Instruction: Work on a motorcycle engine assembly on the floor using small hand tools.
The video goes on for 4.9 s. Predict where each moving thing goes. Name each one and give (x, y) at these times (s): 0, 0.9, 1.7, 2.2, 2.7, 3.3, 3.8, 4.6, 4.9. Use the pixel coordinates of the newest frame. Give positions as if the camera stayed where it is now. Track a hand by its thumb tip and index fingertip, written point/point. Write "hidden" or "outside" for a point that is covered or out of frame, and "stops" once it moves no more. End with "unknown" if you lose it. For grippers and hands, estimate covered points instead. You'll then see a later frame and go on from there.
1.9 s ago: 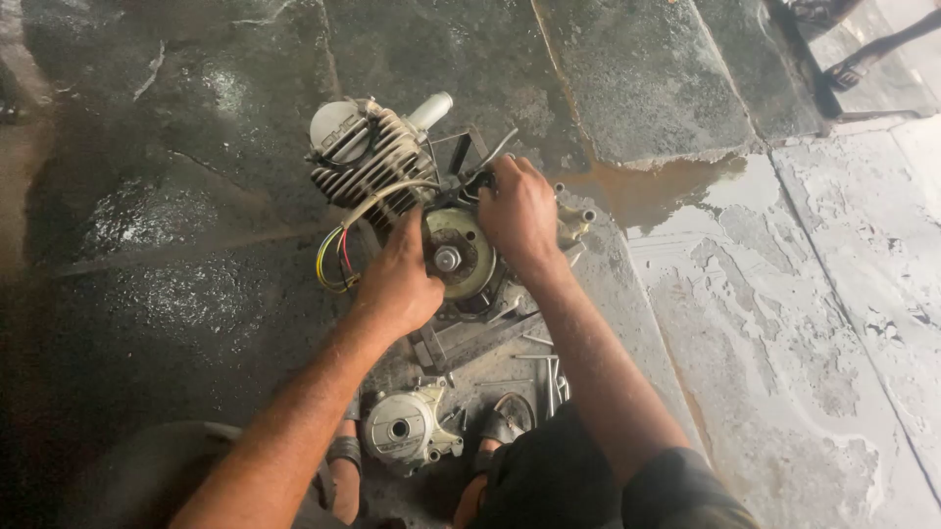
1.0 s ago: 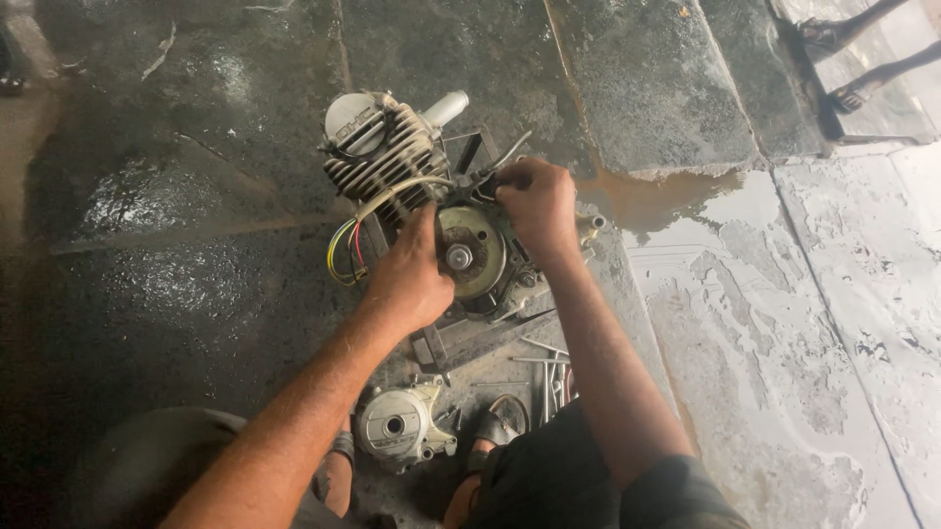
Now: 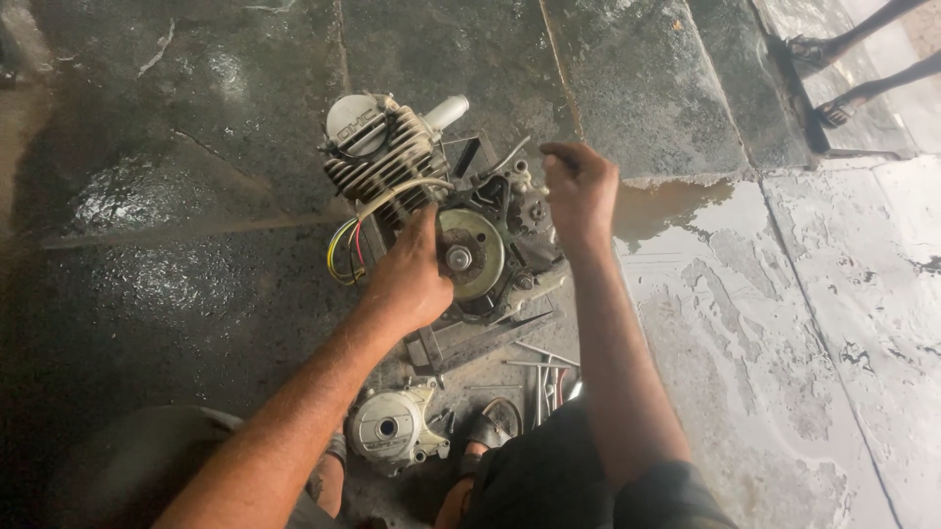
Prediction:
left hand: (433, 275)/(425, 202) (439, 271)/(428, 200) (440, 272)/(427, 203) (438, 271)/(427, 203) (439, 271)/(419, 198) (430, 267)/(395, 189) (425, 278)/(409, 225) (403, 257)/(379, 211) (399, 252)/(369, 210)
right hand: (551, 160)/(544, 151) (505, 188)/(513, 179) (508, 183)/(515, 176) (511, 177)/(513, 172) (570, 166)/(571, 163) (577, 202)/(569, 190) (582, 230)/(546, 216) (564, 224)/(547, 225) (562, 234)/(550, 223)

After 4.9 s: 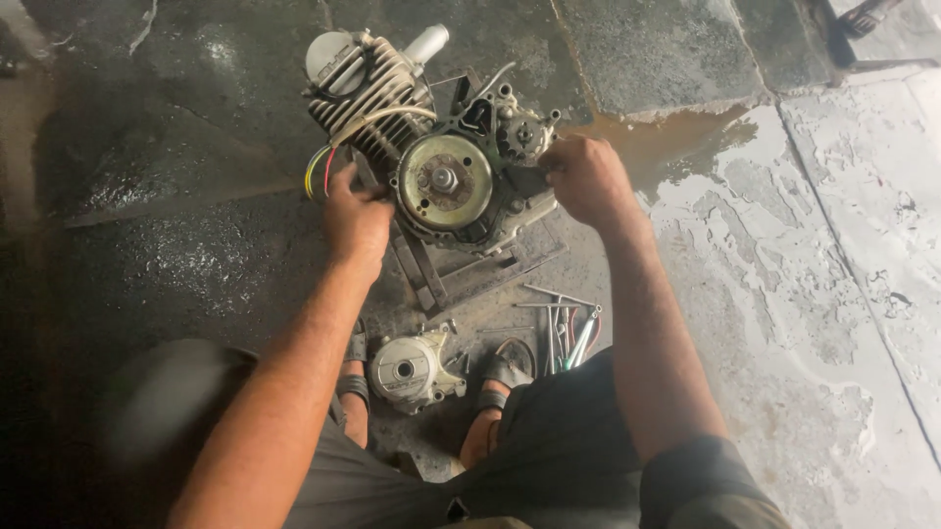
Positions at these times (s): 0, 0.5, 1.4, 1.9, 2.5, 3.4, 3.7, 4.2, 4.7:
left hand: (391, 202)/(359, 162) (395, 190)/(351, 154) (386, 186)/(354, 153) (385, 199)/(367, 179) (393, 207)/(372, 182) (393, 207)/(364, 173) (392, 203)/(363, 172) (392, 204)/(367, 175) (392, 204)/(373, 179)
right hand: (554, 172)/(541, 162) (556, 174)/(542, 169) (552, 192)/(547, 162) (543, 199)/(536, 153) (535, 209)/(532, 165) (534, 204)/(538, 172) (533, 202)/(536, 166) (514, 240)/(507, 165) (492, 245)/(498, 172)

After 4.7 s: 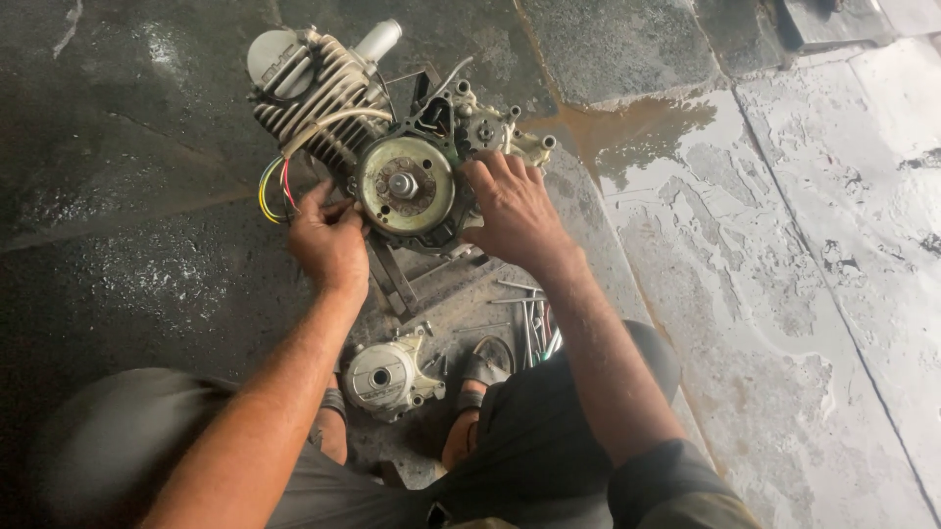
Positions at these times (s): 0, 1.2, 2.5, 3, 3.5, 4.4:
right hand: (465, 242)/(466, 167) (470, 240)/(466, 172) (506, 205)/(499, 155) (506, 196)/(503, 166) (505, 195)/(501, 163) (506, 206)/(500, 155)

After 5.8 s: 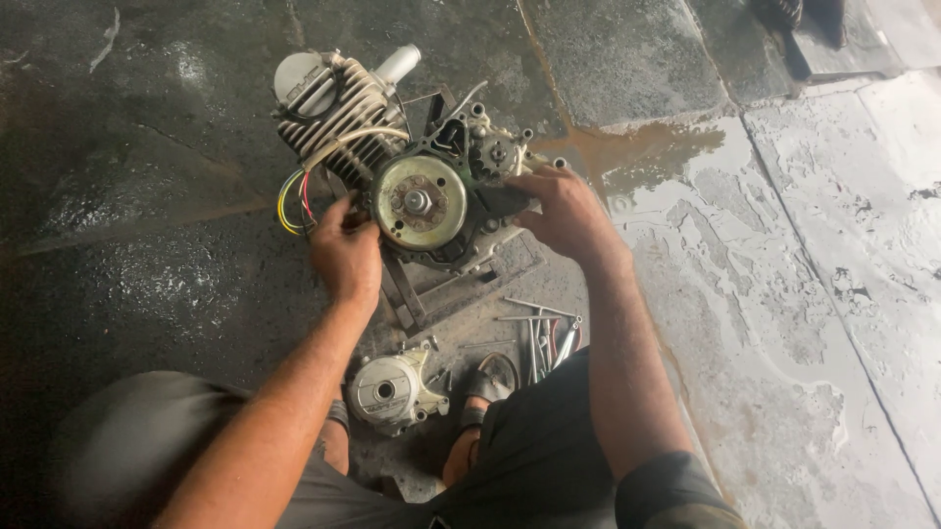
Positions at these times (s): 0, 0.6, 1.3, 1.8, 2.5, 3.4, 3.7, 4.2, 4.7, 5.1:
left hand: (375, 225)/(364, 196) (376, 222)/(366, 200) (371, 227)/(358, 193) (363, 202)/(369, 191) (365, 207)/(368, 196) (388, 261)/(348, 229) (436, 280)/(362, 234) (433, 267)/(366, 222) stops

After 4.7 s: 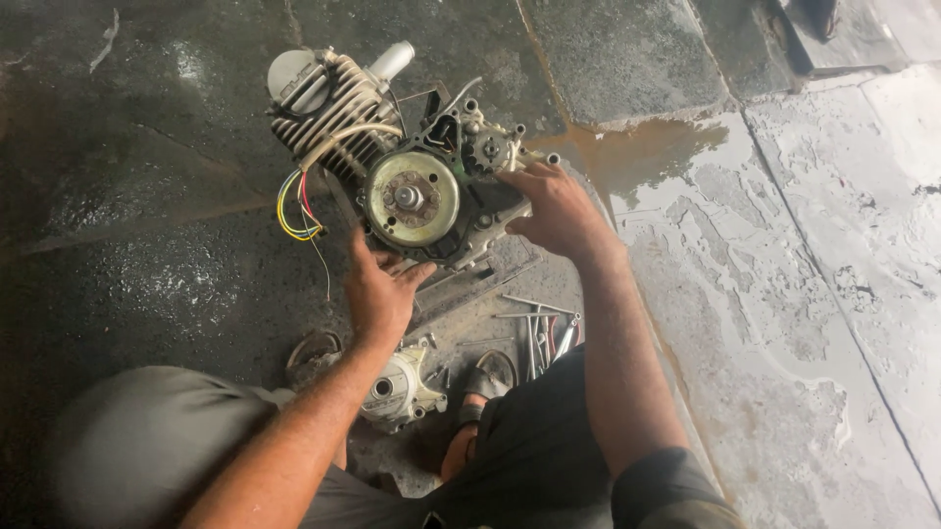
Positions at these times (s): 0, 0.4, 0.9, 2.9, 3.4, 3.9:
left hand: (432, 267)/(362, 221) (430, 269)/(361, 224) (422, 267)/(343, 220) (371, 226)/(376, 202) (391, 237)/(374, 191) (416, 254)/(393, 185)
right hand: (510, 230)/(498, 173) (511, 224)/(498, 169) (531, 205)/(527, 143) (383, 249)/(378, 228) (363, 253)/(375, 241) (359, 219)/(387, 219)

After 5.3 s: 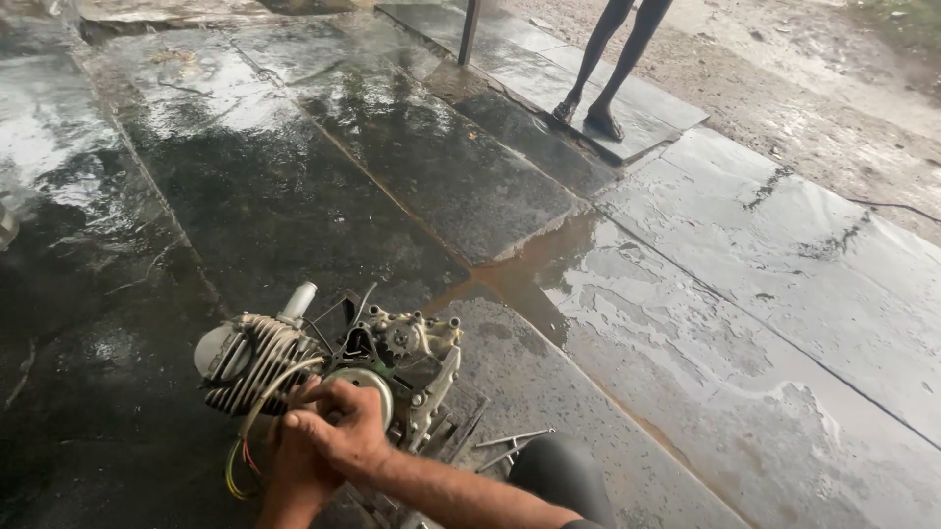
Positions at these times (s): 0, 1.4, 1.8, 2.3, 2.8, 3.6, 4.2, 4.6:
steel socket-like flywheel tool: hidden hidden hidden hidden (342, 408) (335, 414) (316, 416) (319, 412)
left hand: (354, 431)/(325, 387) (360, 434)/(337, 397) (363, 432)/(331, 394) (357, 437)/(330, 388) (342, 418)/(333, 396) (351, 416)/(337, 400) (343, 431)/(313, 406) (345, 424)/(319, 392)
right hand: (287, 421)/(301, 406) (289, 424)/(306, 400) (285, 438)/(303, 428) (301, 454)/(301, 399) (351, 374)/(354, 340) (524, 297)/(518, 297) (492, 475)/(481, 472) (491, 476)/(488, 472)

